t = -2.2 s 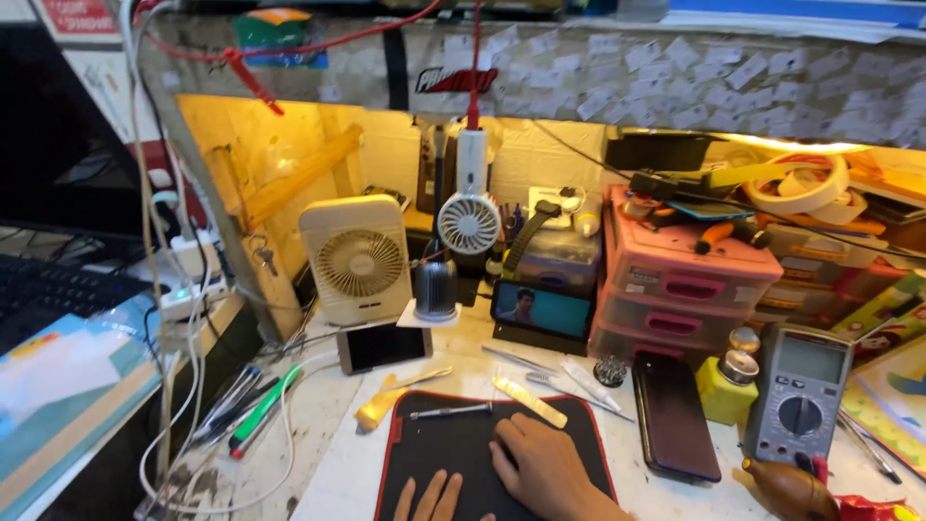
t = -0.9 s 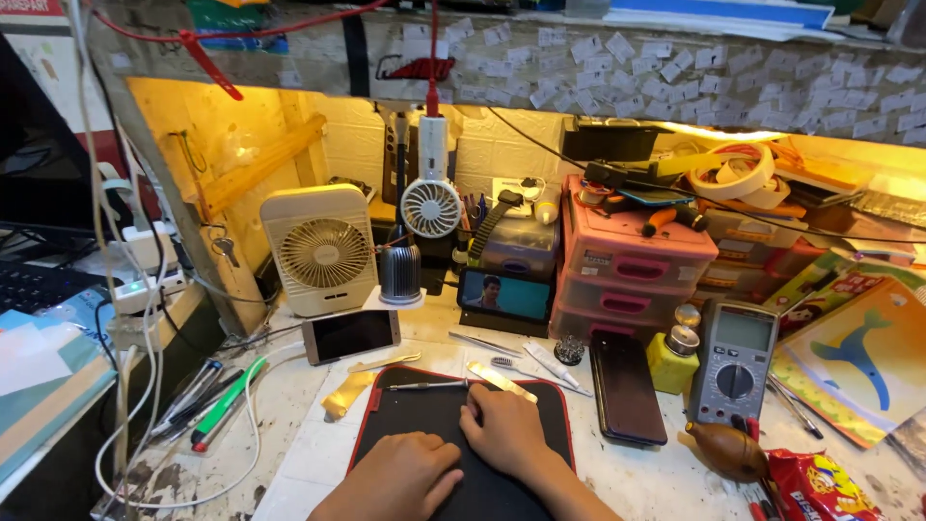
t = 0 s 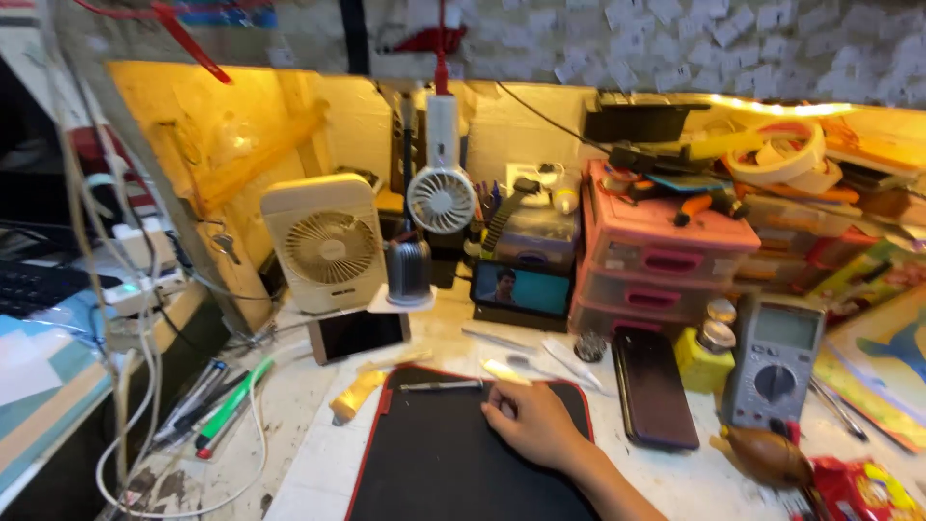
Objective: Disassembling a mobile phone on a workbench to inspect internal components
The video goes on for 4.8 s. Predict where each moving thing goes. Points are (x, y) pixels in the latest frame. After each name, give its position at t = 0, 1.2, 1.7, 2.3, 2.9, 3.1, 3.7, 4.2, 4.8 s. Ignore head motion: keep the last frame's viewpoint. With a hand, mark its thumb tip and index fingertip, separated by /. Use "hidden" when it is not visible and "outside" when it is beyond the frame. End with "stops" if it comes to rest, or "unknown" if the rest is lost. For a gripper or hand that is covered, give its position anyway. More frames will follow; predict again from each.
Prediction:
metal tweezers: (402, 359) hidden hidden (406, 360) (412, 354) (425, 368) (524, 347) (514, 343) (495, 344)
left hand: (624, 512)/outside (454, 376)/(442, 376) (438, 363)/(430, 369) (390, 367)/(390, 353) (396, 368)/(396, 362) (406, 364)/(405, 365) (490, 345)/(496, 343) (489, 345)/(487, 343) (385, 360)/(382, 358)
right hand: (486, 405)/(499, 416) (509, 381)/(515, 378) (511, 384)/(512, 367) (514, 392)/(510, 375) (524, 393)/(517, 390) (524, 398)/(522, 395) stops

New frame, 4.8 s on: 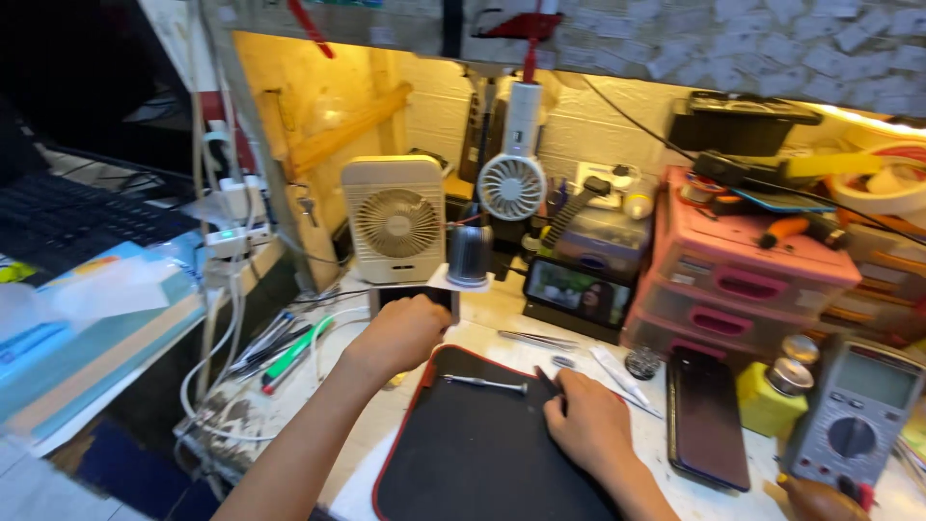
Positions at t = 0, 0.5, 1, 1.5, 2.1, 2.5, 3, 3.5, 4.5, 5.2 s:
narrow flat metal pry tool: (546, 381) (544, 381) (547, 381) (548, 380) (540, 381) (543, 380) (569, 346) (536, 367) (543, 334) (548, 333)
wide shiny metal scraper: (398, 379) (405, 357) hidden hidden hidden (285, 349) stops
left hand: (433, 338)/(430, 336) (405, 372)/(383, 358) (327, 361)/(326, 368) (266, 363)/(274, 367) (343, 348)/(339, 347) (543, 438)/(538, 431) (546, 358)/(563, 322) (534, 358)/(527, 359) (523, 321)/(525, 323) (518, 338)/(522, 337)
right hand: (557, 401)/(559, 400) (559, 401)/(561, 405) (560, 401)/(564, 404) (561, 400)/(564, 403) (549, 399)/(555, 404) (552, 397)/(559, 400) (573, 365)/(567, 357) (548, 374)/(548, 380) (578, 379)/(576, 354) (574, 384)/(568, 367)

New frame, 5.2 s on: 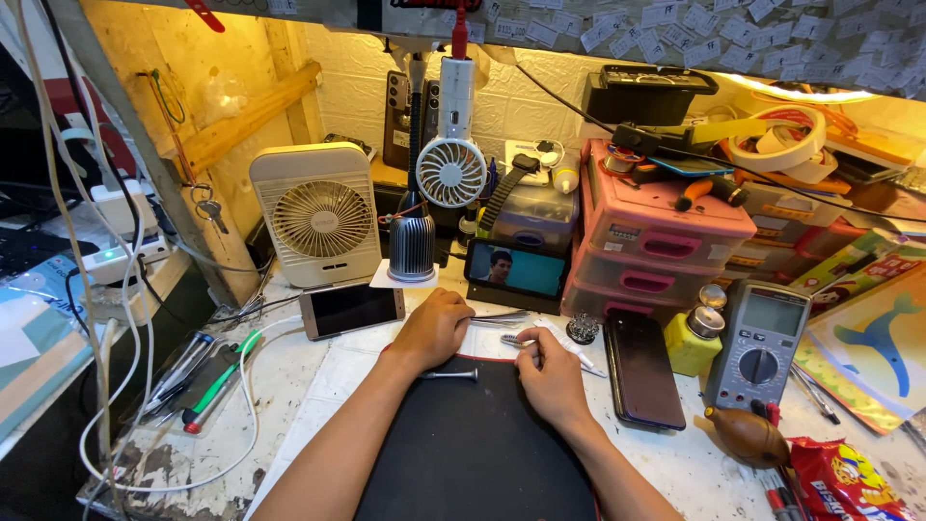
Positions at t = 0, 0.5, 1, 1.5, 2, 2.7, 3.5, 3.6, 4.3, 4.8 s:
black smartphone: (644, 368) (644, 368) (644, 368) (644, 368) (644, 368) (644, 368) (644, 368) (644, 368) (644, 368) (662, 359)
silver precision screwdriver: (449, 375) (449, 375) (449, 375) (449, 375) (449, 375) (449, 375) (495, 371) (504, 388) (608, 454) (609, 418)
left hand: (467, 321)/(470, 320) (464, 325)/(471, 321) (464, 322)/(468, 323) (466, 327)/(470, 327) (468, 332)/(470, 336) (470, 337)/(473, 337) (483, 376)/(479, 379) (506, 368)/(500, 362) (501, 360)/(501, 361) (492, 354)/(493, 362)
right hand: (526, 358)/(518, 343) (516, 349)/(513, 357) (631, 353)/(648, 362) (585, 352)/(617, 323) (595, 345)/(625, 320) (596, 351)/(624, 319) (505, 387)/(503, 350) (510, 376)/(513, 336) (611, 427)/(609, 427) (603, 371)/(650, 356)

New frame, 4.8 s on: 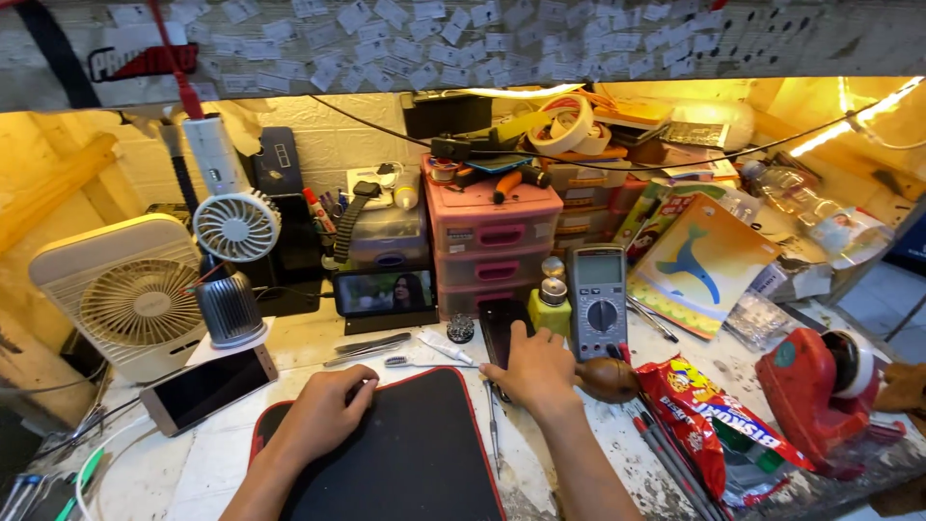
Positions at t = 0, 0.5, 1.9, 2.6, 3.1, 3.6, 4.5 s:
black smartphone: (508, 340) (516, 335) (314, 403) (317, 410) (319, 400) (312, 401) (343, 425)
left hand: (373, 383)/(377, 390) (372, 387)/(377, 391) (354, 358)/(361, 331) (355, 355)/(368, 352) (349, 351)/(364, 345) (349, 355)/(354, 349) (387, 358)/(385, 373)
right hand: (484, 363)/(520, 335) (490, 356)/(521, 326) (405, 365)/(392, 370) (419, 354)/(412, 381) (408, 363)/(413, 386) (401, 373)/(385, 371) (412, 364)/(414, 386)

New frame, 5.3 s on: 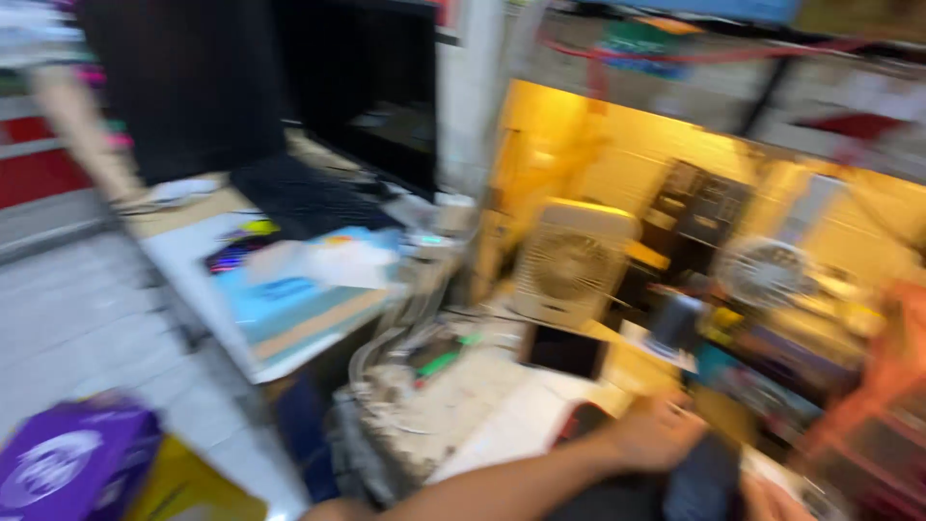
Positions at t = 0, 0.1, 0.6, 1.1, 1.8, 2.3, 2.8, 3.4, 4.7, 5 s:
black smartphone: (705, 478) (709, 482) (725, 475) (724, 474) (718, 475) (725, 484) (721, 478) (721, 475) (726, 449) (712, 465)
left hand: (698, 431)/(685, 436) (695, 445)/(687, 444) (707, 429)/(712, 428) (710, 428)/(715, 430) (704, 426)/(707, 429) (714, 435)/(716, 438) (706, 428)/(708, 433) (705, 425)/(709, 429) (678, 366)/(711, 408) (725, 451)/(725, 439)

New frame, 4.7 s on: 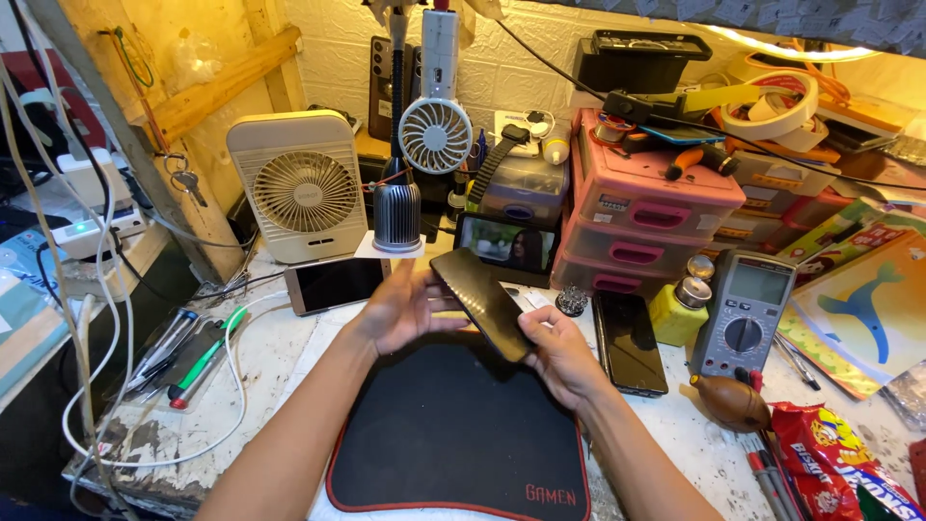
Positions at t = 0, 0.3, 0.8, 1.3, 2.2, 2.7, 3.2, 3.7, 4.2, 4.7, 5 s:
black smartphone: (483, 304) (474, 324) (479, 329) (478, 331) stops
left hand: (420, 254)/(461, 277) (476, 308)/(477, 297) (481, 317)/(479, 304) (477, 320)/(476, 307) (482, 320)/(481, 308) (483, 316)/(484, 304) (484, 327)/(487, 314) (483, 317)/(487, 303) (483, 315)/(485, 302) (484, 326)/(484, 307) (479, 324)/(482, 306)
right hand: (522, 319)/(524, 324) (507, 326)/(501, 327) (505, 324)/(491, 324) (505, 329)/(491, 329) (511, 325)/(503, 337) (509, 329)/(495, 331) (515, 324)/(511, 344) (512, 323)/(503, 334) (507, 325)/(492, 326) (513, 324)/(508, 343) (514, 326)/(506, 340)

